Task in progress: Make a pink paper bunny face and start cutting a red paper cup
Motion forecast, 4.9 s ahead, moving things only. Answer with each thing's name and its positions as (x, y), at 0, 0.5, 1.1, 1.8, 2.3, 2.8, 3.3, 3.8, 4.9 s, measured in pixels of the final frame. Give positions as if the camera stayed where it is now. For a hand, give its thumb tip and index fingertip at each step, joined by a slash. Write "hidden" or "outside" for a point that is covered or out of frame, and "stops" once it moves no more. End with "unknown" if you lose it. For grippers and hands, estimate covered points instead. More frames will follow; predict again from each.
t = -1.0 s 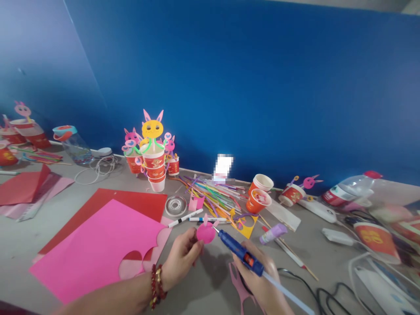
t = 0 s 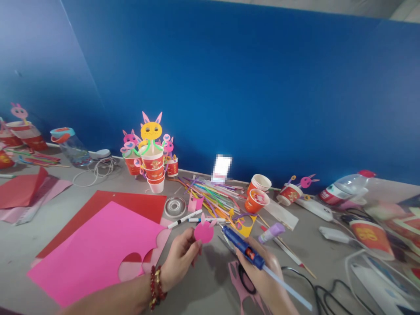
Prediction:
pink paper bunny face: (204, 232) (203, 231) (204, 232) (207, 235) (208, 238) (248, 226) (228, 237) (231, 257) (218, 243)
blue hot glue gun: (243, 248) (342, 236) (286, 221) (288, 225) stops
left hand: (202, 239)/(199, 248) (203, 239)/(200, 248) (204, 239)/(200, 248) (204, 242)/(204, 245) (207, 247)/(207, 249) (195, 221)/(195, 221) (207, 241)/(207, 239) (225, 251)/(222, 261) (210, 245)/(206, 245)
right hand: (239, 247)/(241, 251) (321, 231)/(323, 238) (297, 230)/(285, 210) (219, 248)/(216, 246) (210, 254)/(207, 254) (247, 237)/(246, 243) (229, 248)/(226, 249) (237, 260)/(232, 253) (225, 248)/(228, 254)

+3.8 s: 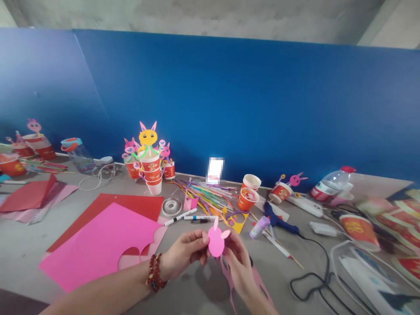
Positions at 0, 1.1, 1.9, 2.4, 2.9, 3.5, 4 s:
pink paper bunny face: (216, 242) (206, 231) (202, 235) (190, 235) (178, 252) stops
thin white tape roll: (171, 207) (171, 207) (171, 207) (171, 207) (171, 207) (172, 197) (200, 228)
left hand: (210, 237)/(209, 247) (199, 234)/(196, 235) (208, 251)/(203, 246) (186, 236)/(179, 240) unknown
right hand: (221, 244)/(218, 240) (213, 237)/(216, 244) (209, 252)/(207, 255) (213, 252)/(207, 249) (211, 249)/(205, 248) (211, 246)/(206, 246) (214, 246)/(213, 233)

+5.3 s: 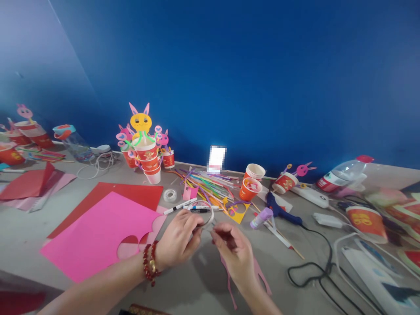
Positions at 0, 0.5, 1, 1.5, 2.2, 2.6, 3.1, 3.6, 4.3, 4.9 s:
pink paper bunny face: (176, 241) (176, 241) (176, 241) (177, 240) (179, 238) (180, 239) (179, 237) (179, 238) (179, 237) (193, 223)
thin white tape roll: (201, 215) (202, 223) (166, 187) (162, 193) stops
left hand: (198, 230)/(204, 231) (198, 228)/(202, 230) (164, 193)/(166, 193) (167, 251)/(175, 245) (163, 263)/(175, 252) (164, 264)/(175, 252) (165, 264)/(176, 252) (164, 260)/(176, 251) (165, 247)/(173, 235) (185, 222)/(180, 216)
right hand: (215, 233)/(215, 230) (217, 242)/(213, 245) (211, 234)/(210, 234) (204, 236)/(203, 225) (189, 236)/(187, 233) (188, 236)/(185, 232) (187, 245)/(178, 241) (193, 243)/(186, 239) (188, 244)/(185, 238) (195, 230)/(199, 231)

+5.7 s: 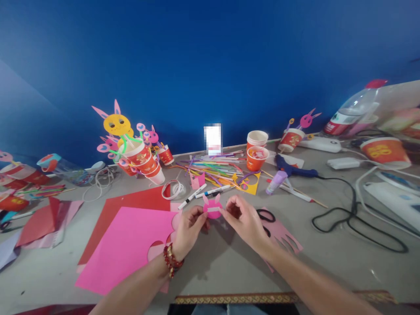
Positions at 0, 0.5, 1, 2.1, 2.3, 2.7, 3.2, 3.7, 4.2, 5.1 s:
pink paper bunny face: (213, 208) (214, 211) (215, 211) (236, 193) (252, 201) stops
large bright pink paper sheet: (123, 247) (123, 247) (123, 247) (123, 247) (123, 247) (123, 247) (127, 241) (122, 242) (93, 236) (93, 236)
left hand: (209, 212)/(209, 218) (211, 221)/(214, 223) (211, 222)/(216, 225) (208, 213)/(211, 220) (210, 215)/(213, 223) (185, 223)/(191, 212) (165, 233)/(165, 210) (174, 212)/(173, 198) (203, 188)/(205, 177) (260, 143)/(258, 141)
right hand: (221, 210)/(226, 213) (218, 218)/(214, 218) (220, 218)/(213, 220) (244, 193)/(247, 202) (260, 196)/(264, 205) (267, 210)/(265, 206) (258, 214)/(256, 216) (259, 209)/(257, 210) (259, 209)/(260, 216) (257, 207)/(259, 217)

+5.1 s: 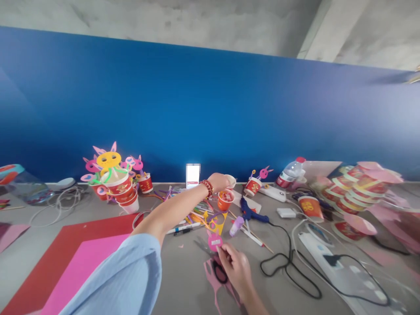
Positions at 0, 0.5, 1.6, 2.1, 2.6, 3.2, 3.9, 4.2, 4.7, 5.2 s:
red paper cup: (228, 184) (229, 176) (174, 261) (175, 264) (169, 266) (160, 270) (159, 275) (161, 280) (172, 268) (177, 262)
black-handled scissors: (216, 264) (216, 264) (216, 264) (215, 263) (206, 275) (189, 275) (194, 276) (197, 278) (213, 255) (197, 284)
left hand: (228, 187)/(228, 185) (226, 179)/(226, 179) (172, 255)/(177, 239) (172, 258)/(175, 237) unknown
right hand: (219, 249)/(220, 259) (219, 249)/(220, 259) (184, 269)/(191, 241) (221, 268)/(216, 257) (210, 280)/(204, 269) (183, 280)/(181, 262) (189, 287)/(186, 262) (197, 282)/(190, 266) (211, 249)/(210, 242) (189, 270)/(186, 251)

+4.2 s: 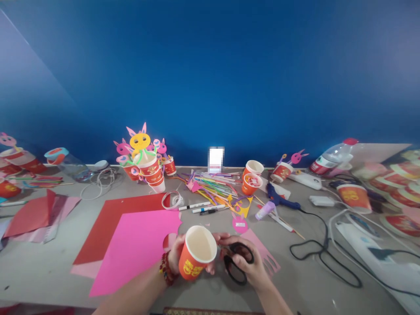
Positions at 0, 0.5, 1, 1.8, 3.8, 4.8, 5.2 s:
red paper cup: (197, 252) (207, 244) (210, 239) (208, 238) (204, 235) (202, 226) (206, 224)
black-handled scissors: (232, 255) (247, 237) (233, 260) (236, 262) hidden (241, 255) (235, 258)
left hand: (185, 235)/(216, 238) (198, 235)/(209, 218) (206, 237)/(206, 225) (205, 234)/(210, 228) (209, 238)/(216, 238) (204, 236)/(218, 224) (205, 234)/(215, 226)
right hand: (235, 259)/(224, 244) (245, 231)/(242, 224) (225, 248)/(219, 231) (226, 248)/(215, 246) unknown

